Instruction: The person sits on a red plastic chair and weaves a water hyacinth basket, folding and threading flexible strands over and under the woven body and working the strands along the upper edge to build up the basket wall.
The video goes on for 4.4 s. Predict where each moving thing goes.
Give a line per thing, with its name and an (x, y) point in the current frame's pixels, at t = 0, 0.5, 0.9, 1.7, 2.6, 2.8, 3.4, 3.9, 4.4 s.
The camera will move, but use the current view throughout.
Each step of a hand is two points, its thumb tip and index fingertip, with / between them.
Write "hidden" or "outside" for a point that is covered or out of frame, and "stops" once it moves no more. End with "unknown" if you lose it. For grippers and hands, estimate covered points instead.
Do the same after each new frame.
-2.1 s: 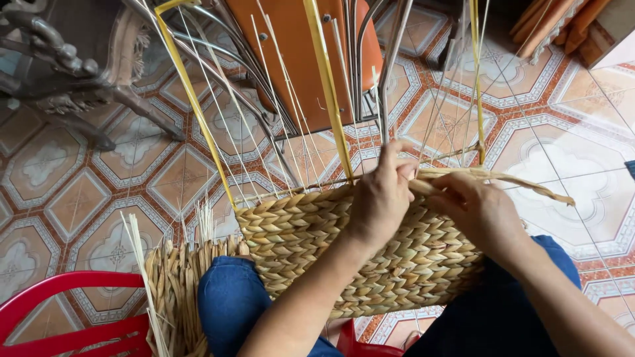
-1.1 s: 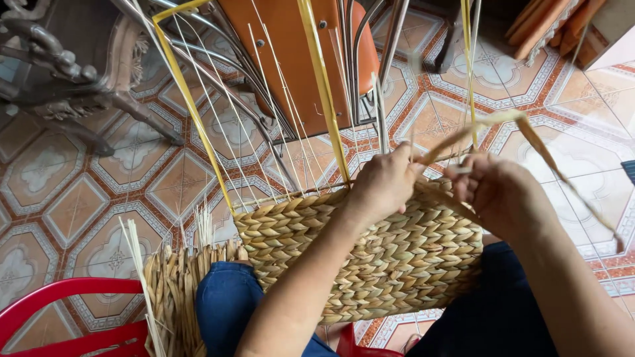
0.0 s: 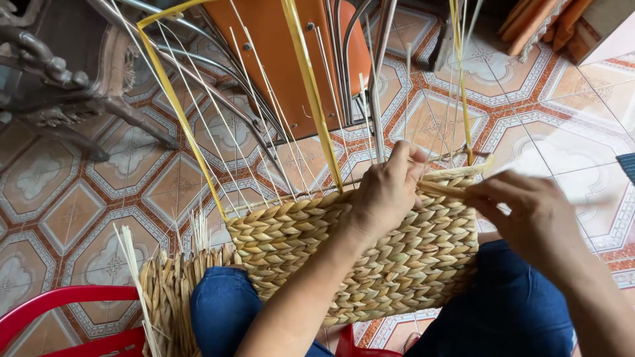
tan water hyacinth strand: (461, 172) (460, 187) (459, 200) (490, 165) (472, 187) (460, 191) (513, 168) (475, 170) (437, 251)
long tan water hyacinth strand: (451, 191) (477, 136) (462, 169) (455, 190) (518, 120) (551, 151) (489, 204) (515, 171) (470, 169)
left hand: (423, 161)/(415, 159) (422, 169)/(419, 159) (429, 165)/(431, 165) (444, 167)/(432, 154) (443, 161)/(439, 157) (442, 160)/(439, 161) (441, 169)/(438, 154) (468, 189)/(457, 157) (464, 189)/(454, 182)
right hand: (466, 206)/(468, 196) (437, 166)/(440, 150) (465, 172)/(466, 156) (475, 198)/(482, 190) (502, 134)/(490, 135) (505, 159)/(486, 157) (502, 171)/(503, 160) (558, 174)/(556, 164) (470, 162)/(467, 151)

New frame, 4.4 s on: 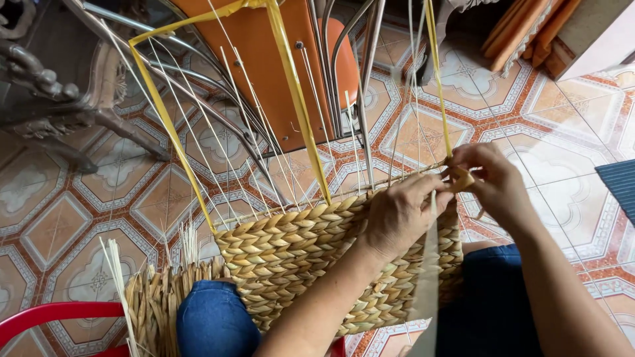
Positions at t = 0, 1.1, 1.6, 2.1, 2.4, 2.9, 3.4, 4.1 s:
tan water hyacinth strand: (429, 258) (488, 191) (423, 171) (471, 179) (511, 141) (501, 127) (498, 133) (491, 127)
long tan water hyacinth strand: (458, 178) (484, 150) (460, 175) (379, 159) (359, 181) (372, 182) (376, 176) (382, 165)
left hand: (453, 197)/(444, 190) (462, 182)/(450, 157) (437, 162)/(434, 156) (433, 185)/(436, 166) (435, 182)/(435, 168) (437, 174)/(437, 163) (443, 169)/(435, 170) (436, 175)/(447, 161)
right hand: (458, 171)/(456, 161) (525, 130)/(513, 127) (470, 178)/(467, 170) (456, 164)/(443, 163) (464, 172)/(453, 170) (453, 172)/(435, 170) (481, 171)/(492, 157) (452, 170)/(461, 164)

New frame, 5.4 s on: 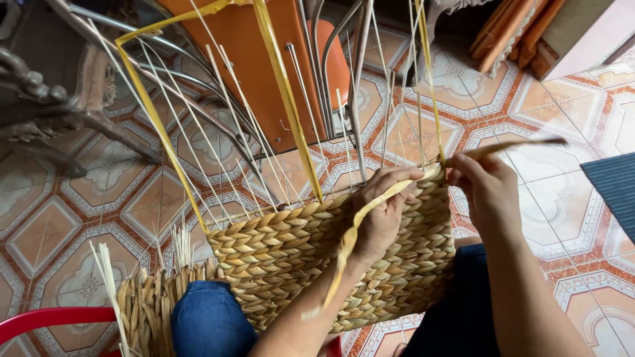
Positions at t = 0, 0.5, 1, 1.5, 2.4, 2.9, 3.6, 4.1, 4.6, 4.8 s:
woven water hyacinth basket with yellow frame: (323, 234) (327, 234) (324, 234) (318, 237) hidden hidden (283, 252) (328, 235) stops
tan water hyacinth strand: (501, 147) (421, 245) (412, 244) (413, 247) hidden hidden hidden (423, 257) stops
long tan water hyacinth strand: (349, 238) (442, 160) (380, 176) (407, 176) hidden hidden hidden hidden hidden hidden
water hyacinth strand with twisted orange tip: hidden hidden hidden hidden hidden hidden outside (288, 254) (300, 253) (301, 248)
left hand: (412, 184)/(420, 174) (430, 173)/(423, 157) (415, 180)/(409, 162) (392, 188)/(380, 190) (109, 350)/(110, 345) (184, 297)/(178, 300) outside (440, 176)/(430, 171) (428, 171)/(421, 173) (428, 178)/(421, 174)
right hand: (457, 158)/(453, 157) (449, 166)/(453, 158) (429, 172)/(426, 162) (437, 159)/(443, 157) unknown

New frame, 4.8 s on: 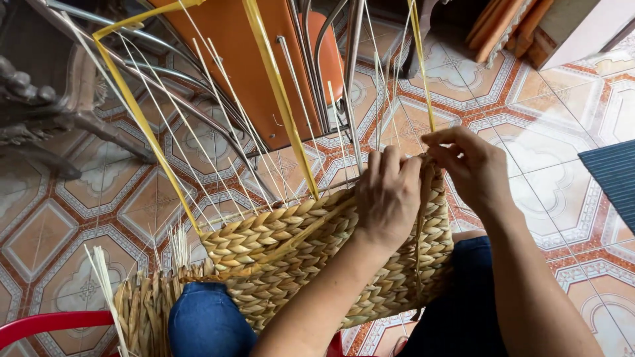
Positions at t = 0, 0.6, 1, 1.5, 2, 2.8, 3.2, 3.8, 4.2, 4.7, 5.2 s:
woven water hyacinth basket with yellow frame: (321, 230) (316, 228) (328, 233) (318, 229) (297, 234) (303, 228) (313, 231) (309, 225) (299, 227) (292, 231) (297, 227)
tan water hyacinth strand: (418, 248) (375, 264) (354, 230) (527, 150) (286, 174) (282, 179) (316, 213) (365, 215) (359, 220) (371, 205) (373, 206)
water hyacinth strand with twisted orange tip: (293, 245) (283, 269) (229, 287) (233, 295) (243, 298) (283, 241) (264, 209) (288, 180) (305, 229) (264, 279) (229, 301)
left hand: (418, 168)/(411, 164) (405, 173)/(402, 173) (367, 149)/(387, 157) (435, 189)/(426, 179) (381, 184)/(372, 171) (399, 192)/(391, 182) (378, 196)/(378, 183) (392, 156)/(393, 151) (345, 203)/(364, 173) (359, 182)/(349, 172) (367, 180)/(358, 176)
right hand: (434, 150)/(433, 142) (426, 140)/(421, 129) (414, 158)/(411, 151) (411, 153)/(411, 153) (409, 159)/(412, 154) (394, 165)/(393, 156) (394, 162)/(397, 153) (403, 160)/(404, 152) (387, 163)/(382, 154) (391, 165)/(393, 158) (394, 162)/(400, 151)

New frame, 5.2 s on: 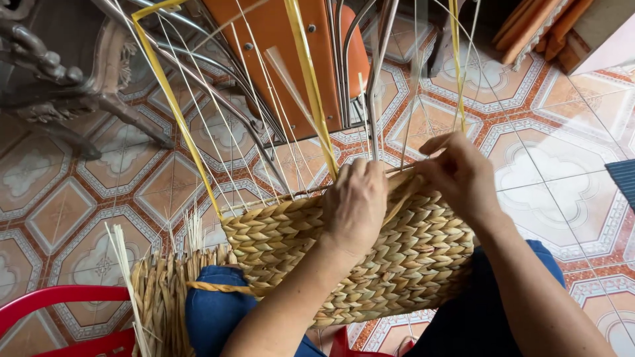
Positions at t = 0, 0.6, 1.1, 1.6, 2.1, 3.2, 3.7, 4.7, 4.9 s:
woven water hyacinth basket with yellow frame: (317, 223) (346, 234) (348, 239) (316, 230) (320, 228) (312, 230) (348, 242) (346, 230) (305, 231)
tan water hyacinth strand: (395, 208) (361, 201) (331, 148) (328, 172) (393, 196) (295, 196) (301, 193) (355, 249) (380, 210)
water hyacinth strand with twisted orange tip: (248, 290) (296, 266) (250, 272) (260, 283) (265, 283) (304, 162) (310, 176) (253, 261) (261, 253)
left hand: (392, 181)/(382, 177) (364, 186)/(360, 188) (394, 169)/(402, 159) (400, 195)/(399, 174) (400, 205)/(382, 193) (379, 185)/(383, 174) (383, 168)/(385, 153) (340, 203)/(329, 203) (384, 229)/(364, 192)
right hand: (420, 165)/(427, 154) (401, 185)/(399, 172) (413, 167)/(416, 158) (402, 175)/(403, 169) (405, 170)/(408, 166) (394, 174)/(398, 165) (401, 172)/(402, 162) (392, 174)/(396, 168) (395, 176)/(400, 158)

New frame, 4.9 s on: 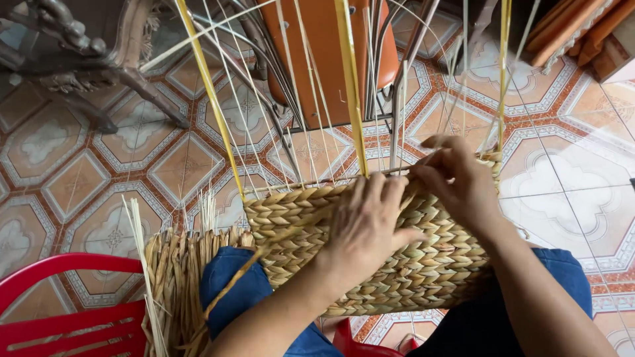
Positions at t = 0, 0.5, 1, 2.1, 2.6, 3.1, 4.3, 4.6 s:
woven water hyacinth basket with yellow frame: (327, 218) (401, 246) (380, 239) hidden hidden hidden (385, 244) (387, 237)
tan water hyacinth strand: (405, 203) (344, 156) (354, 187) hidden hidden hidden hidden hidden
water hyacinth strand with twisted orange tip: (283, 236) (268, 248) (261, 280) hidden hidden hidden (257, 287) (252, 286)
brownish water hyacinth strand: hidden hidden hidden hidden hidden (160, 230) (288, 218) (291, 212)
left hand: (409, 223)/(393, 184) (414, 199)/(395, 186) (404, 197)/(402, 190) (141, 246)/(141, 241) (207, 252)/(205, 255) (150, 206)/(154, 204) (393, 180)/(389, 174) (384, 216)/(382, 175)
right hand: (424, 170)/(431, 153) (406, 171)/(407, 163) (404, 170)/(406, 165) unknown

